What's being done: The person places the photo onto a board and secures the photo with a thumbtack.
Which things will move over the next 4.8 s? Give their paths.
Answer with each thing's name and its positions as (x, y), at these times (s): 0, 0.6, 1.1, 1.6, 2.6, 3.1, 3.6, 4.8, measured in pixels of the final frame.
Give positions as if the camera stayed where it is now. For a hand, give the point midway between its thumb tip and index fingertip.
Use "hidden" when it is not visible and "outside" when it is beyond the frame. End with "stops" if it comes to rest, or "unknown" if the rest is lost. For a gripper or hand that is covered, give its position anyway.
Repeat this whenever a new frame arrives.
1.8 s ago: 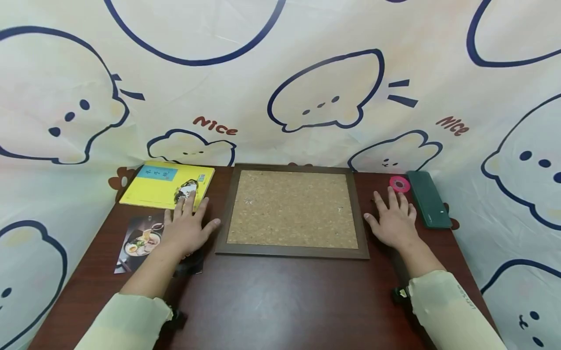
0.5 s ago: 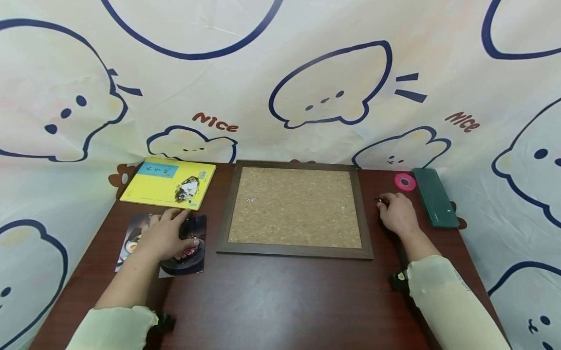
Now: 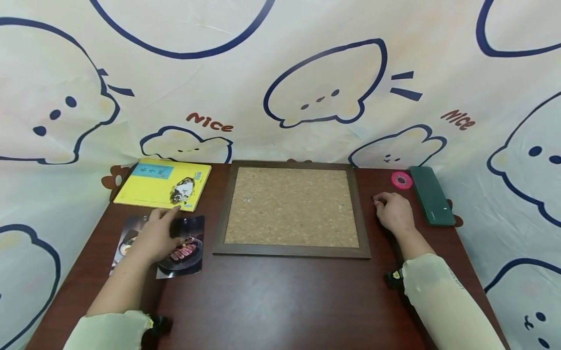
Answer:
steak photo: (182, 247) (183, 245) (188, 235) (193, 224) (211, 213) (228, 210) (241, 209) (261, 204)
small thumbtack: (377, 201) (379, 202) (377, 203) (373, 201) (360, 199) (352, 198) (344, 198) (316, 199)
left hand: (176, 222) (168, 218) (167, 211) (170, 201) (190, 190) (208, 188) (223, 188) (245, 186)
right hand: (371, 200) (374, 202) (374, 203) (368, 201) (356, 199) (347, 197) (339, 198) (310, 199)

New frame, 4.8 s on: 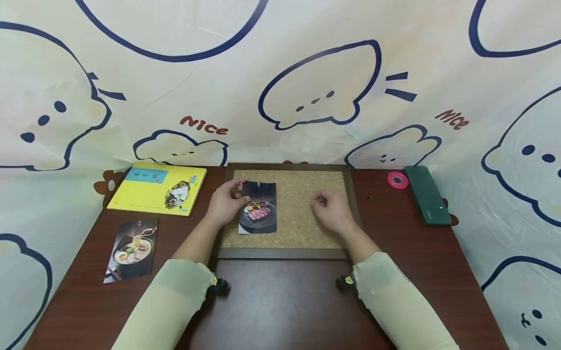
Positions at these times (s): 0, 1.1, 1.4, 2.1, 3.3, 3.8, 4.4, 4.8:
small thumbtack: (313, 200) (280, 190) (273, 190) (264, 188) stops
right hand: (307, 201) (275, 192) (269, 191) (261, 189) stops

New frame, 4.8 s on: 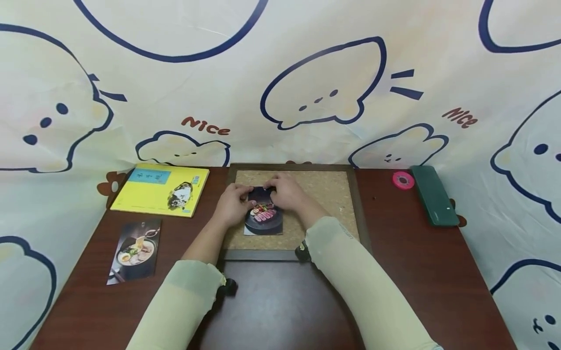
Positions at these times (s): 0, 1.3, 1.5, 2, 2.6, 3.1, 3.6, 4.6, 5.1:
left hand: (249, 194) (243, 198) (240, 199) (231, 205) (211, 213) (186, 216) (164, 222) (131, 240) (125, 245)
right hand: (262, 189) (286, 192) (292, 196) (311, 203) (337, 205) (357, 205) (370, 201) (369, 196) (369, 197)

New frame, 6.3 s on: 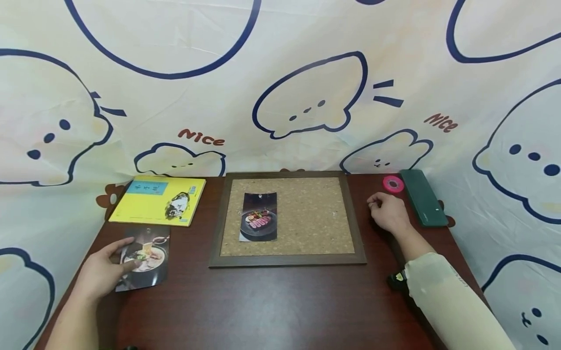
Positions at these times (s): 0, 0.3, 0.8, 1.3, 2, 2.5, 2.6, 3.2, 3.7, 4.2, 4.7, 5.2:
ramen photo: (145, 258) (145, 254) (161, 240) (179, 228) (209, 217) (225, 213) (229, 211) (249, 209) (264, 210) (278, 211) (291, 213) (298, 214)
small thumbtack: (370, 204) (368, 203) (367, 204) (364, 203) (357, 204) (347, 207) (344, 206) (333, 208) (320, 208) (312, 207) (307, 203) (303, 199)
left hand: (130, 250) (130, 244) (146, 229) (166, 219) (195, 209) (213, 203) (216, 203) (236, 201) (251, 202) (266, 204) (279, 205) (286, 209)
right hand: (366, 203) (363, 202) (363, 202) (360, 202) (354, 204) (343, 206) (341, 207) (328, 209) (315, 209) (307, 206) (302, 203) (299, 199)

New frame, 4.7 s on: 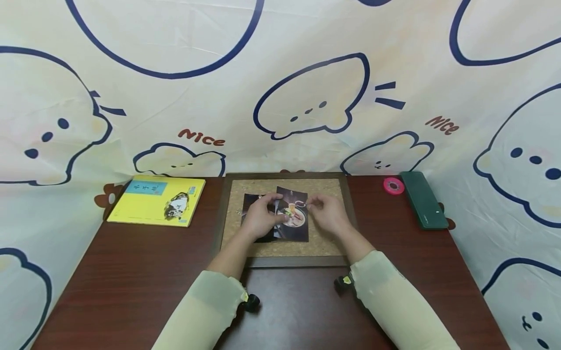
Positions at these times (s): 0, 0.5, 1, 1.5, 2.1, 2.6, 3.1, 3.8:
small thumbtack: (308, 204) (303, 200) (301, 196) (297, 196) stops
right hand: (302, 205) (299, 200) (296, 195) (292, 196) (292, 194) (293, 195) (292, 197) (290, 199)

